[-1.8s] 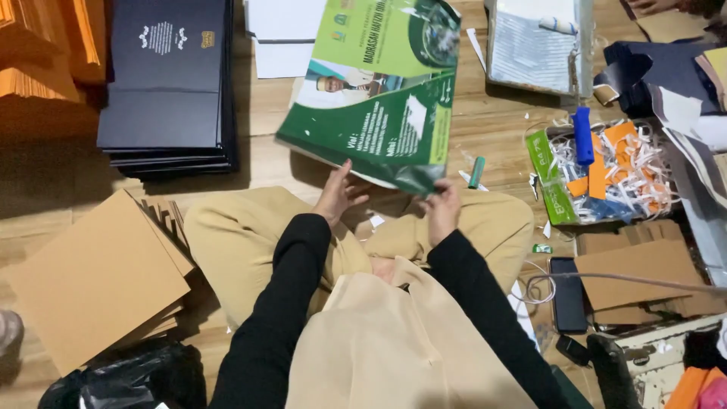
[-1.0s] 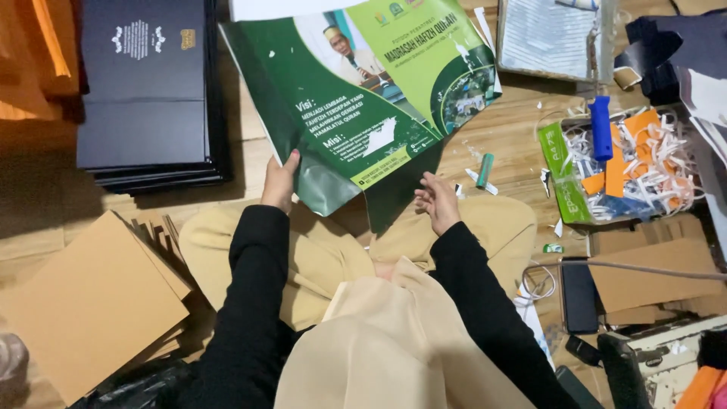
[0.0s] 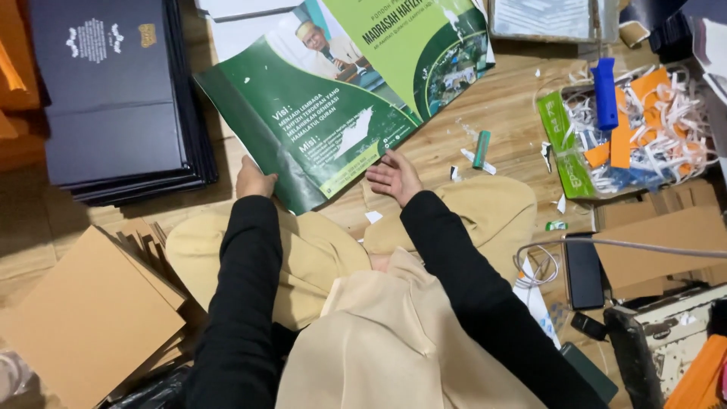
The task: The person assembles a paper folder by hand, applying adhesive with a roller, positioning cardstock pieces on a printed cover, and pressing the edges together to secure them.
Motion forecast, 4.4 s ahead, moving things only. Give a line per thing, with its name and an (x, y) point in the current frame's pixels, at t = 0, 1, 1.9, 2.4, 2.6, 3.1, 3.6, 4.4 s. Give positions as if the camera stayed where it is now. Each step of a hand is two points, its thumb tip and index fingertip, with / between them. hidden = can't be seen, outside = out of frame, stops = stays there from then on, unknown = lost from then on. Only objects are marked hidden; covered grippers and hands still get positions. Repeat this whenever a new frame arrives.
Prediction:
blue-handled glue roller: (600, 48) (600, 48) (603, 6) (594, 0) outside (583, 28) (593, 41) outside
left hand: (274, 175)/(255, 164) (322, 190)/(341, 166) (315, 189)/(328, 164) (308, 186)/(326, 157) (310, 183)/(324, 155) (313, 185)/(323, 159) (314, 183)/(325, 157) (352, 167)/(348, 144)
right hand: (388, 151)/(380, 158) (453, 133)/(467, 118) (598, 100)/(619, 93) (604, 103)/(606, 61) (569, 65)/(587, 29) (617, 130)/(600, 83) (644, 144)/(617, 99) (501, 66)/(487, 31)

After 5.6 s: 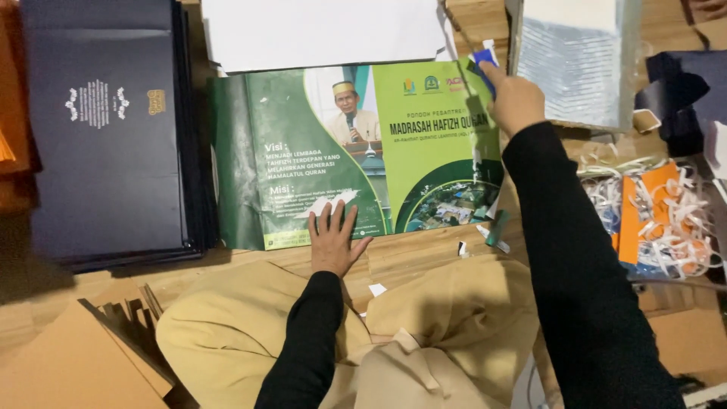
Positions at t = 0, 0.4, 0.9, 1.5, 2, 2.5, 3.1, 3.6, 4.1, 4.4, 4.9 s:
blue-handled glue roller: (468, 40) (477, 43) (476, 66) (459, 62) (472, 102) (411, 7) (453, 94) (395, 1) outside outside (402, 13)
right hand: (494, 96)/(481, 65) (515, 111)/(501, 76) (528, 134)/(507, 99) (499, 140)/(484, 108) (526, 182)/(509, 145) (456, 71)/(430, 40) (516, 164)/(488, 131) (458, 62)/(425, 31) (484, 41)/(453, 17) (401, 23)/outside (491, 42)/(456, 21)

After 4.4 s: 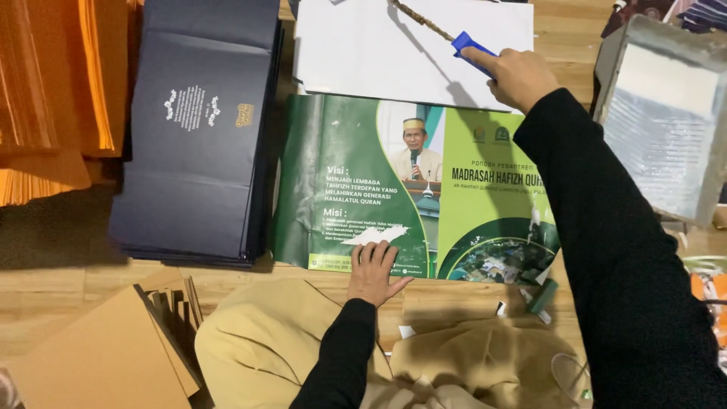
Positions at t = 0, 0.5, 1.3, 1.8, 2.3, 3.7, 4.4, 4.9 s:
blue-handled glue roller: (432, 25) (497, 71) (415, 48) (374, 60) (373, 58) (455, 117) (396, 53) (483, 124)
right hand: (491, 80)/(467, 48) (585, 119)/(552, 90) (492, 93)/(456, 72) (456, 114)/(420, 91) (442, 117)/(412, 91) (549, 177)/(504, 147) (469, 106)/(431, 80) (579, 179)/(537, 156)

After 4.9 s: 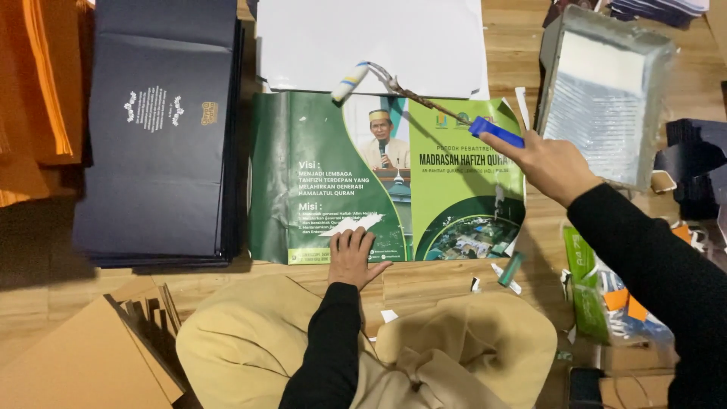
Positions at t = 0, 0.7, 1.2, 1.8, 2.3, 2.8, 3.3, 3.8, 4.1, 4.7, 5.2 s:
blue-handled glue roller: (437, 108) (489, 114) (425, 65) (522, 124) (442, 48) (525, 133) (525, 131) (499, 82) (408, 32) (439, 29) (424, 31)
right hand: (527, 152)/(488, 134) (593, 163)/(545, 142) (501, 113)/(464, 89) (620, 182)/(572, 152) (508, 102)/(476, 79) (611, 200)/(573, 169) (612, 204)/(572, 170) (578, 142)/(548, 113) (488, 73)/(453, 55) (516, 80)/(490, 51) (503, 88)/(467, 62)

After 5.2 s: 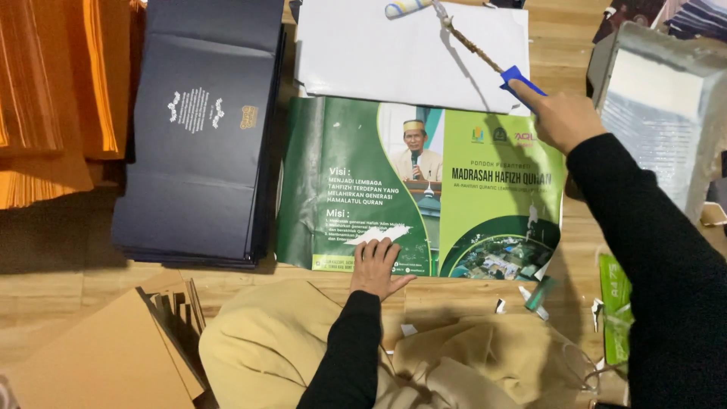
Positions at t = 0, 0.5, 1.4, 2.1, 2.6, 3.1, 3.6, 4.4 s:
blue-handled glue roller: (475, 49) (461, 40) (399, 26) (560, 137) (673, 179) (650, 193) stops
left hand: (415, 276)/(393, 248) (414, 275)/(394, 248) (415, 276)/(396, 248) (423, 280)/(402, 256) (420, 279)/(399, 255) (398, 281)/(389, 255) (372, 263)/(368, 251) (304, 114)/(295, 105)
right hand: (553, 112)/(515, 81) (526, 101)/(495, 69) (453, 86)/(426, 55) (653, 247)/(656, 182) (685, 274)/(708, 256) (629, 290)/(643, 270) (505, 311)/(506, 291) (503, 152)/(499, 145)

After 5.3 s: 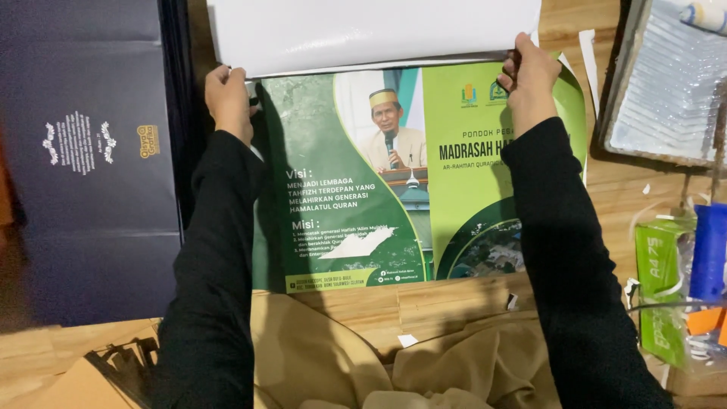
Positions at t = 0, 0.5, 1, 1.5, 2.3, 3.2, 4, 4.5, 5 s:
white paper sheet: (373, 31) (375, 40) (373, 48) (379, 58) (403, 158) (400, 194) (401, 232) stops
brown cardboard sheet: (74, 390) (74, 390) (74, 390) (74, 390) (74, 390) (74, 390) (74, 390) (91, 403) (86, 381)
left hand: (237, 71)/(226, 66) (298, 86)/(302, 84) (289, 99)/(278, 102) (264, 108)/(240, 92) (271, 214)/(259, 212) (295, 275)/(263, 258) (302, 331)/(268, 318) outside outside
right hand: (517, 37)/(517, 47) (512, 74)/(518, 76) (527, 121)/(528, 128) (539, 125)/(546, 134) (534, 214)/(542, 213) (538, 266)/(537, 263) (545, 283)/(547, 277) (545, 297)/(542, 288) (539, 293)/(539, 281)

